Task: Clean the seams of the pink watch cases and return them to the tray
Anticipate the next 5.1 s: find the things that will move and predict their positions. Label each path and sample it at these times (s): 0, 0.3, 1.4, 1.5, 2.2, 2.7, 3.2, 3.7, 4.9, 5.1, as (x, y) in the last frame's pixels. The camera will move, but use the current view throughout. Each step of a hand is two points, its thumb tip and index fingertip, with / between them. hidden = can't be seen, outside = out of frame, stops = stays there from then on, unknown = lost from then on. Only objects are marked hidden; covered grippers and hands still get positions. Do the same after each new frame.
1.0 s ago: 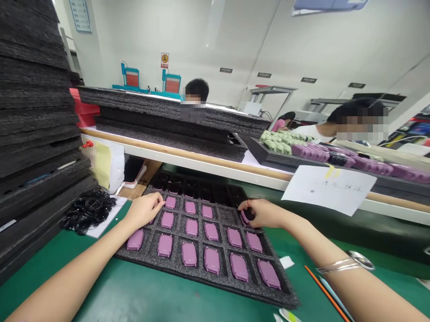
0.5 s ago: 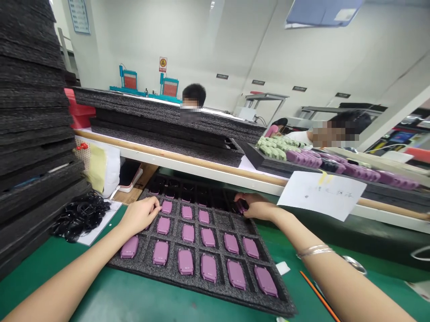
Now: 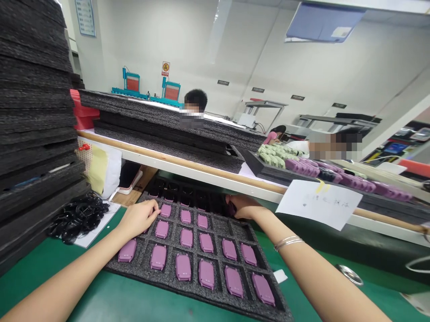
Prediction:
stack of pink watch cases: (231, 208) (217, 205) outside outside outside outside outside stops
left hand: (157, 210)/(156, 213) (158, 209)/(156, 213) (231, 299)/(244, 304) (234, 304)/(246, 306) (242, 316)/outside outside outside outside outside outside
right hand: (225, 211)/(225, 206) (210, 208)/(210, 203) outside/(238, 305) outside/(242, 304) outside/(239, 293) outside/(236, 290) outside/(236, 289) outside/(235, 292) outside/(235, 287) outside/(235, 284)

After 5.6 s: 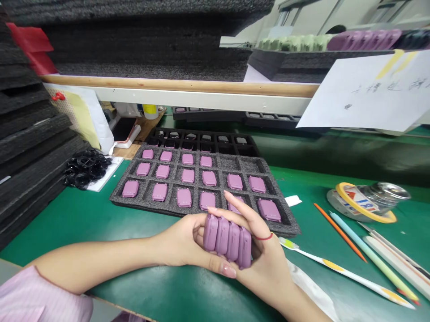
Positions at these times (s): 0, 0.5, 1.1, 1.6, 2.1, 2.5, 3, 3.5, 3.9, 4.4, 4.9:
stack of pink watch cases: (228, 241) (227, 240) (226, 240) (219, 252) (220, 254) (221, 248) (228, 243) (228, 241) (226, 240) (221, 241) (216, 244)
left hand: (243, 299)/(244, 251) (241, 291)/(245, 240) (237, 284)/(243, 245) (239, 288)/(241, 241) (243, 277)/(250, 251) (230, 268)/(247, 232) (251, 287)/(248, 241) (236, 275)/(236, 232) (231, 240)/(227, 228) (224, 240)/(225, 226) (227, 245)/(223, 227)
right hand: (208, 249)/(225, 193) (206, 251)/(226, 192) (206, 249)/(225, 195) (240, 265)/(237, 199) (217, 265)/(208, 201) (201, 256)/(222, 195) (210, 253)/(238, 195) (207, 250)/(233, 193) (207, 245)/(231, 193) (208, 242)/(225, 199) (206, 244)/(220, 204)

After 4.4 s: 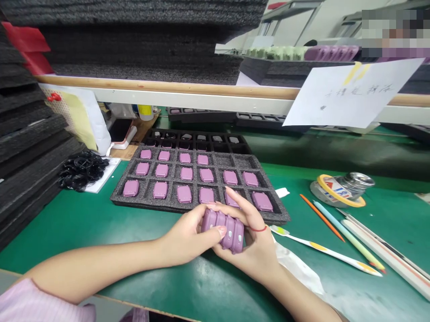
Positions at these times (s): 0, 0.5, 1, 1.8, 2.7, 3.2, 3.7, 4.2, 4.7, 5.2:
stack of pink watch cases: (224, 230) (220, 233) (219, 236) (219, 236) (219, 236) (218, 233) (217, 230) (216, 236) stops
orange pointed stick: (322, 217) (322, 217) (322, 217) (322, 217) (322, 217) (322, 217) (322, 217) (320, 209) (389, 177) outside
left hand: (226, 228)/(226, 216) (229, 232)/(224, 218) (224, 235)/(222, 219) (226, 246)/(225, 218) (232, 238)/(225, 217) (241, 250)/(225, 222) (243, 260)/(220, 219) (238, 266)/(222, 212) (233, 260)/(222, 226) (236, 262)/(222, 225)
right hand: (211, 232)/(225, 190) (209, 234)/(222, 194) (207, 240)/(226, 197) (207, 241)/(219, 200) (208, 239)/(221, 197) (206, 240)/(220, 198) (205, 249)/(216, 195) (316, 210)/(323, 209) (357, 174)/(358, 168) (376, 170)/(356, 177)

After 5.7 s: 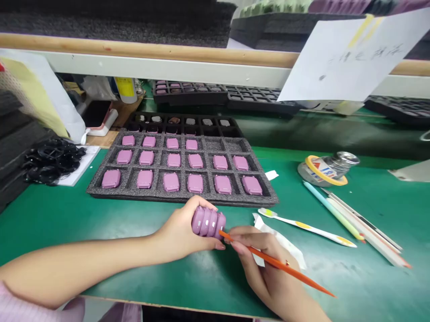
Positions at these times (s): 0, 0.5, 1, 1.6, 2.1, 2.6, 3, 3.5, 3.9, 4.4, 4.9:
orange pointed stick: (275, 263) (272, 262) (276, 259) (274, 237) (260, 230) (264, 233) (263, 229) (296, 190) (302, 195) (309, 202) (309, 202)
small white sponge block: (271, 175) (271, 175) (271, 175) (271, 175) (271, 175) (271, 175) (271, 175) (271, 175) (271, 175) (265, 226) (253, 242)
right hand: (236, 240)/(234, 246) (236, 241)/(233, 246) (237, 237)/(236, 245) (236, 230)/(240, 240) (230, 225)/(236, 238) (230, 227)/(237, 242) (221, 224)/(222, 236) (278, 194)/(293, 212) (274, 182)/(269, 175) (267, 222)/(262, 212) (246, 239)/(243, 230)

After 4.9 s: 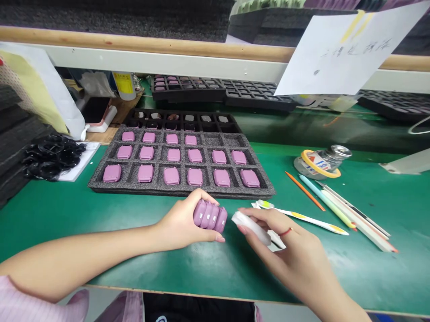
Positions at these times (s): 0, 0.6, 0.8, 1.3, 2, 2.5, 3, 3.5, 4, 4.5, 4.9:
small white sponge block: (251, 229) (239, 239) (238, 237) (247, 229) (236, 240) (237, 242) (250, 228) (207, 232) (205, 232) (206, 235) (238, 222)
left hand: (226, 243)/(212, 207) (228, 240)/(213, 208) (227, 240)/(213, 209) (226, 238)/(212, 207) (225, 235)/(212, 208) (224, 235)/(213, 208) (227, 241)/(212, 208) (221, 232)/(212, 208) (221, 231)/(212, 208) (221, 231)/(212, 208) (226, 241)/(210, 209)
right hand: (245, 227)/(241, 219) (231, 227)/(222, 226) (230, 225)/(221, 225) (237, 220)/(237, 223) (225, 229)/(231, 237) (224, 226)/(229, 234) (239, 216)/(242, 213) (203, 222)/(200, 222) (203, 223)/(198, 223) (204, 224)/(198, 224) (228, 209)/(228, 207)

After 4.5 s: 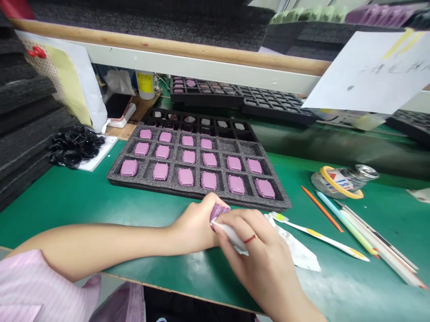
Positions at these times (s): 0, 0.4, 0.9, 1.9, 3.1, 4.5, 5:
stack of pink watch cases: (219, 215) (222, 222) (222, 221) (221, 219) (224, 220) (222, 224) (227, 220)
small white sponge block: (230, 237) (265, 229) (334, 213) stops
white wiping cloth: (300, 250) (300, 250) (300, 250) (244, 214) (276, 217) (224, 209) (251, 214)
left hand: (234, 236)/(225, 212) (239, 247)/(224, 213) (239, 250)/(224, 213) (238, 245)/(223, 211) (239, 248)/(226, 213) (240, 246)/(219, 213) (248, 249)/(227, 208)
right hand: (220, 227)/(216, 226) (247, 215)/(246, 213) (294, 219)/(292, 214) (241, 213)/(239, 215) (268, 198)/(272, 202) (216, 211)/(214, 215) (249, 202)/(246, 206)

